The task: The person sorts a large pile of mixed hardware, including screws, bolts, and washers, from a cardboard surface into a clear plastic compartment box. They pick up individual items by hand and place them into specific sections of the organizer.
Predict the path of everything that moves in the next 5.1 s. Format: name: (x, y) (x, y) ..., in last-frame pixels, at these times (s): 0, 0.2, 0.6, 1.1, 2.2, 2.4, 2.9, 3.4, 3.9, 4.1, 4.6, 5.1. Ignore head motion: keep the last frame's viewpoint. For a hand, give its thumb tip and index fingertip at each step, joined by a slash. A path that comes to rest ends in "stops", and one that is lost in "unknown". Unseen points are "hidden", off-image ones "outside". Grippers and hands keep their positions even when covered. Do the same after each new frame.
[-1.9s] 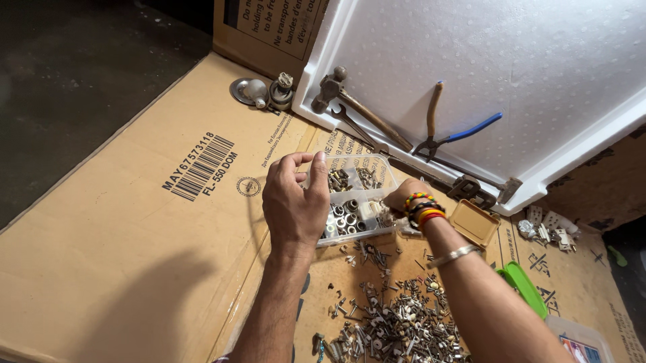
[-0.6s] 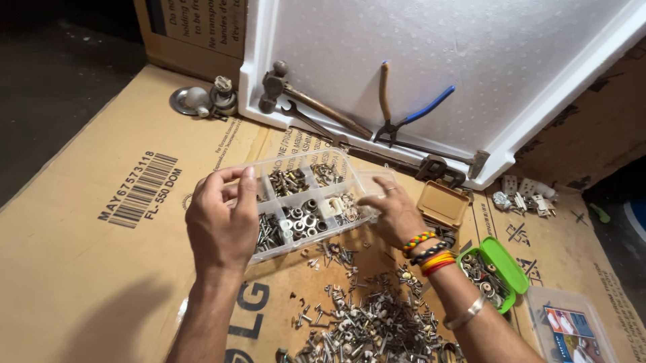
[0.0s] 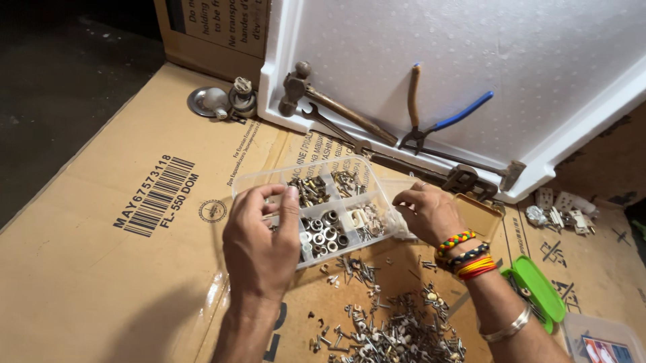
small metal screw: hidden hidden hidden hidden hidden (374, 225) (319, 225) hidden hidden hidden hidden hidden
left hand: (291, 192)/(284, 194) (294, 191)/(285, 192) (287, 188)/(280, 188) (291, 190)/(284, 192) (293, 191)/(284, 193) (291, 191)/(284, 193) (280, 185)/(279, 186) (283, 187)/(279, 190) (289, 208)/(280, 208) (301, 218)/(289, 215) (313, 220)/(301, 214) (287, 196)/(280, 195)
right hand: (403, 206)/(397, 202) (387, 218)/(382, 220) (379, 218)/(390, 219) (373, 219)/(391, 223) (383, 215)/(391, 217) (382, 218)/(392, 220) (327, 226)/(325, 223) (391, 222)/(378, 225) (469, 318)/(463, 306) (452, 309)/(450, 298) (427, 294)/(423, 274) (437, 310)/(436, 298)

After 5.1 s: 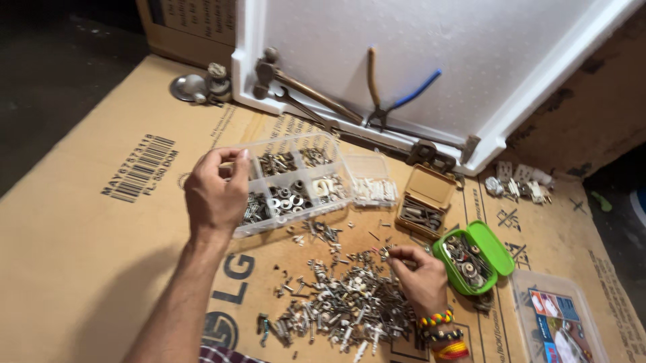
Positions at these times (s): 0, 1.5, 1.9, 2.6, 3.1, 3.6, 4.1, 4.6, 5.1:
pile of mixed screws and hardware: (348, 300) (348, 300) (359, 297) (348, 286) (339, 284) stops
white plastic wall plug: hidden hidden hidden hidden (382, 310) (390, 204) hidden hidden hidden
white plastic wall plug: hidden hidden hidden hidden hidden hidden hidden (364, 298) (376, 264)
left hand: (244, 152)/(240, 154) (278, 180)/(272, 182) (369, 338)/(374, 318) (332, 285)/(333, 269) (322, 229)/(320, 214) (262, 160)/(251, 154) (272, 163)/(262, 158) (288, 179)/(279, 172) (287, 182)/(278, 173)
right hand: (393, 261)/(393, 251) (415, 295)/(420, 294) (406, 295)/(411, 286) (386, 296)/(395, 282) (389, 310)/(391, 307) (391, 208)/(394, 207) (408, 230)/(409, 224) (370, 293)/(376, 289) (377, 271)/(376, 269)

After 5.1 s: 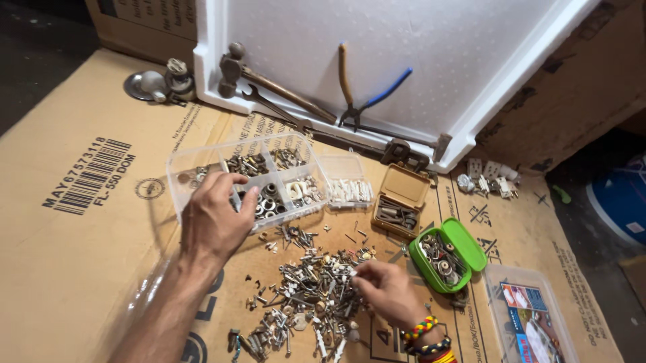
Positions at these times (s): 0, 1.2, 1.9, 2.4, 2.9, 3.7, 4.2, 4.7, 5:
small metal washer: hidden hidden (352, 351) (431, 280) hidden hidden hidden hidden hidden
small white cable clip: hidden hidden hidden hidden hidden (359, 280) (382, 259) (390, 250) (329, 204)
left hand: (255, 192)/(245, 183) (250, 187)/(240, 182) (254, 193)/(245, 187) (252, 195)/(243, 189) (258, 199)/(248, 191) (257, 202)/(248, 194) (258, 204)/(250, 195) (252, 199)/(243, 191) (250, 198)/(240, 191)
right hand: (354, 279)/(353, 277) (327, 211)/(346, 176) (355, 350)/(363, 339) (437, 286)/(443, 284) (386, 289)/(389, 283) (367, 283)/(363, 276) (391, 262)/(389, 253) (394, 254)/(394, 247) (331, 202)/(332, 197)

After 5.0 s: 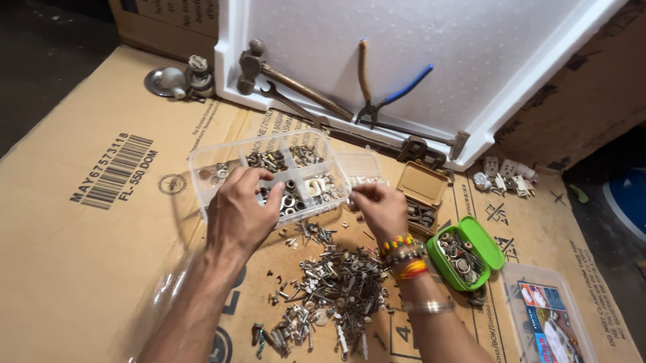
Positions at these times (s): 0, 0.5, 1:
left hand: (279, 189)/(269, 182) (282, 188)/(272, 182) (292, 194)/(283, 189)
right hand: (353, 195)/(353, 190) (351, 266)/(350, 257) (345, 278)/(343, 270)

